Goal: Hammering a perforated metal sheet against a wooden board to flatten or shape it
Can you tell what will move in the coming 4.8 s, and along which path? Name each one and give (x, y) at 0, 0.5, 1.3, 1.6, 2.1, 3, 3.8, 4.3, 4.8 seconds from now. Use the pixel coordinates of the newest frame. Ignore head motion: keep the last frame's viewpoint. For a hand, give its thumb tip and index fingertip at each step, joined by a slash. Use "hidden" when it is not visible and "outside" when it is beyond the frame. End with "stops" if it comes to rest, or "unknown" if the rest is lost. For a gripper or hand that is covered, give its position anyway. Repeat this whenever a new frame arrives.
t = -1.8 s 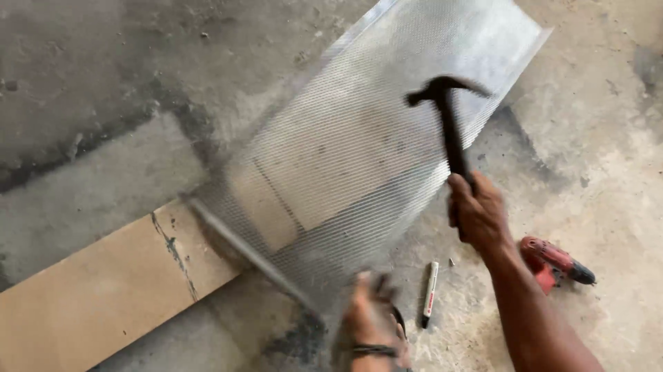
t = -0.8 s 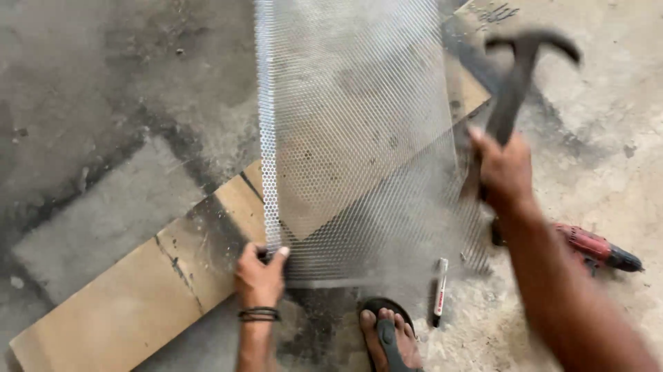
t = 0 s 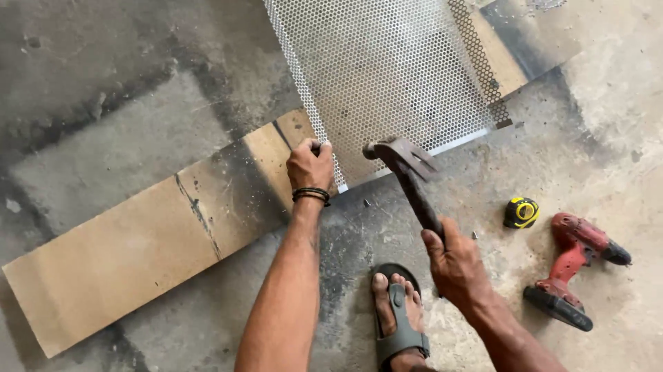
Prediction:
claw hammer: (416, 194) (393, 184) (369, 143) (366, 131) (385, 160) (378, 128) (384, 133) (403, 140) (398, 140)
perforated metal sheet: (388, 62) (380, 70) (377, 62) (374, 57) (378, 79) (379, 74) (377, 85) (373, 79) (372, 85)
left hand: (323, 146)/(325, 152) (319, 145)/(325, 157) (316, 144)/(323, 156) (333, 160)/(327, 155) (344, 202)/(336, 198) (358, 207)/(346, 206) (350, 208)/(337, 208) (348, 207)/(336, 208) (346, 214)/(334, 213)
right hand: (427, 234)/(429, 234) (401, 211)/(417, 214) (378, 172)/(396, 178) (373, 161)/(391, 168) (395, 192)/(408, 201) (387, 171)/(402, 176) (392, 166)/(408, 171) (409, 171)/(425, 177) (410, 172)/(426, 182)

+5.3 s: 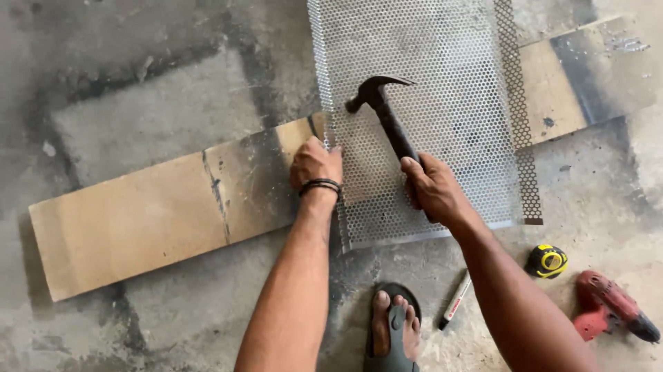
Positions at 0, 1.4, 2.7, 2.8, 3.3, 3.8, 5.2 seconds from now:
claw hammer: (394, 132) (393, 131) (570, 237) (587, 244) (582, 201) (606, 190) (461, 191)
perforated metal sheet: (420, 98) (420, 104) (478, 72) (488, 70) (354, 118) (351, 151) (346, 145)
left hand: (335, 152)/(324, 154) (338, 165)/(327, 169) (393, 99)/(379, 111) (405, 86)/(389, 91) (345, 191)/(333, 209) (436, 250)/(418, 218) (361, 224)/(374, 194)
right hand: (405, 159)/(406, 178) (398, 161)/(401, 177) (526, 262)/(529, 255) (537, 269)/(542, 265) (557, 242)/(570, 225) (588, 238)/(594, 232) (470, 231)/(486, 235)

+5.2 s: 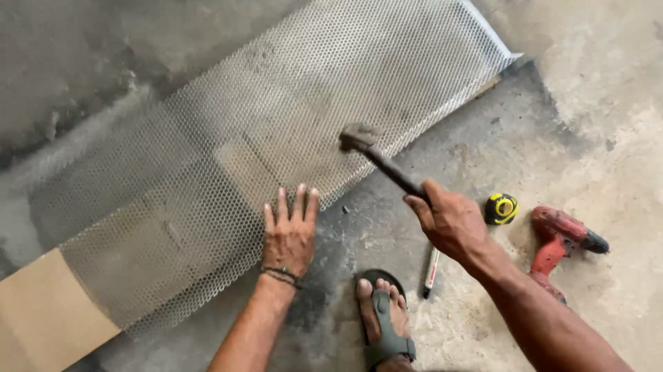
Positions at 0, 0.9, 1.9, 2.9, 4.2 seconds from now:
claw hammer: (392, 170) (408, 180) (414, 161) (440, 128) (493, 97)
perforated metal sheet: (275, 155) (266, 154) (270, 151) (263, 148) (268, 141)
left hand: (311, 226)/(314, 195) (322, 184)/(315, 154) (321, 192)/(318, 160) (348, 224)/(316, 163) (360, 217)/(318, 165)
right hand: (408, 205)/(424, 205) (412, 209)/(428, 207) (417, 191)/(434, 195) (445, 168)/(460, 173) (491, 130)/(504, 143)

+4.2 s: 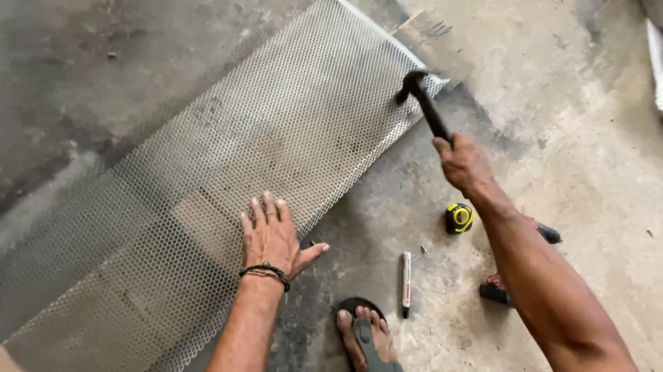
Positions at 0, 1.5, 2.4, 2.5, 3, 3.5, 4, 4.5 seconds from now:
claw hammer: (431, 114) (348, 169) (389, 122) (401, 111) (426, 107) (402, 235) (278, 314) (218, 193)
perforated metal sheet: (223, 186) (217, 192) (214, 198) (214, 197) (208, 189) (98, 216) outside outside
long wooden board: (223, 227) (223, 227) (223, 227) (223, 227) (223, 227) (223, 227) (179, 269) (127, 163)
left hand: (326, 246)/(278, 201) (326, 248)/(281, 201) (325, 251)/(281, 204) (324, 251)/(280, 202) (270, 239)/(273, 205) (47, 242)/(49, 249) outside outside
right hand: (435, 144)/(449, 154) (364, 197)/(383, 199) (395, 152)/(415, 158) (399, 146)/(418, 152) (430, 141)/(432, 156) (398, 269)/(401, 275) (293, 329)/(299, 352) (247, 228)/(247, 203)

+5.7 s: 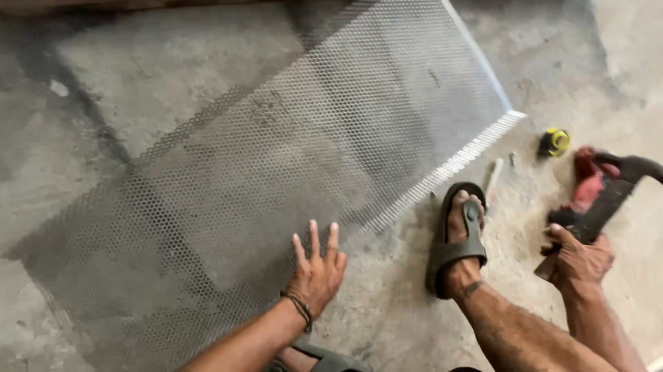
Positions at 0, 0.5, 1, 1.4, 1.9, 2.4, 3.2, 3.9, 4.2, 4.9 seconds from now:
claw hammer: (603, 207) (487, 169) (454, 147) (468, 142) (465, 122) (487, 112) (502, 149) (599, 95) outside (392, 199)
perforated metal sheet: (269, 186) (258, 179) (265, 179) (272, 182) (254, 199) (281, 203) (335, 178) (340, 177) (325, 198) (305, 201)
left hand: (333, 259)/(333, 252) (297, 280)/(306, 255) (303, 274)/(305, 250) (349, 241)/(349, 228) (307, 275)/(306, 261) (363, 253)/(361, 248) (394, 238)/(393, 236) (183, 205)/(160, 178) (199, 198)/(200, 184) (211, 203)/(206, 173)
right hand: (557, 227)/(566, 222) (492, 202)/(491, 203) (466, 170)/(475, 165) (478, 169)/(493, 168) (470, 151)/(458, 147) (490, 146)/(496, 150) (498, 177)/(489, 176) (565, 139)/(565, 138) outside/(655, 224) (371, 227)/(375, 232)

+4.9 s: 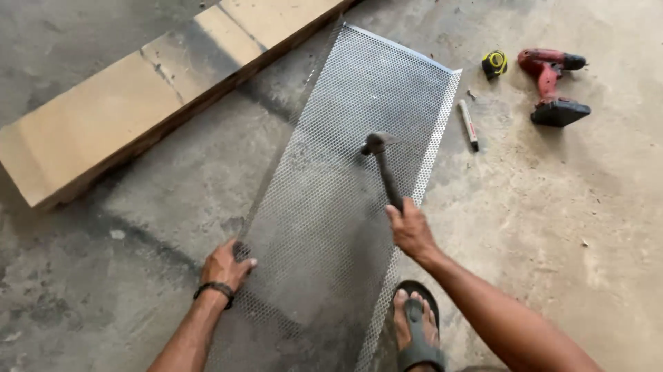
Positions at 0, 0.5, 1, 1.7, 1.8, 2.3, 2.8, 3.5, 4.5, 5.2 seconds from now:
claw hammer: (387, 178) (386, 154) (399, 135) (397, 139) (397, 138) (407, 76) (376, 42) (403, 54) (426, 90) (415, 118)
perforated metal sheet: (326, 222) (336, 200) (340, 192) (346, 195) (346, 191) (354, 181) (357, 174) (353, 174) (352, 172) (348, 176)
left hand: (255, 263)/(240, 244) (257, 261)/(239, 245) (259, 266)/(238, 253) (282, 221)/(270, 205) (284, 221)/(271, 207) (281, 216)/(270, 203) stops
right hand: (385, 207)/(391, 211) (390, 183)/(392, 182) (397, 162)/(404, 166) (391, 167)/(398, 170) (390, 164)/(397, 169) (404, 96)/(407, 105) (378, 62)/(382, 71) (402, 77)/(409, 82) (420, 109)/(420, 118) (409, 142)/(414, 147)

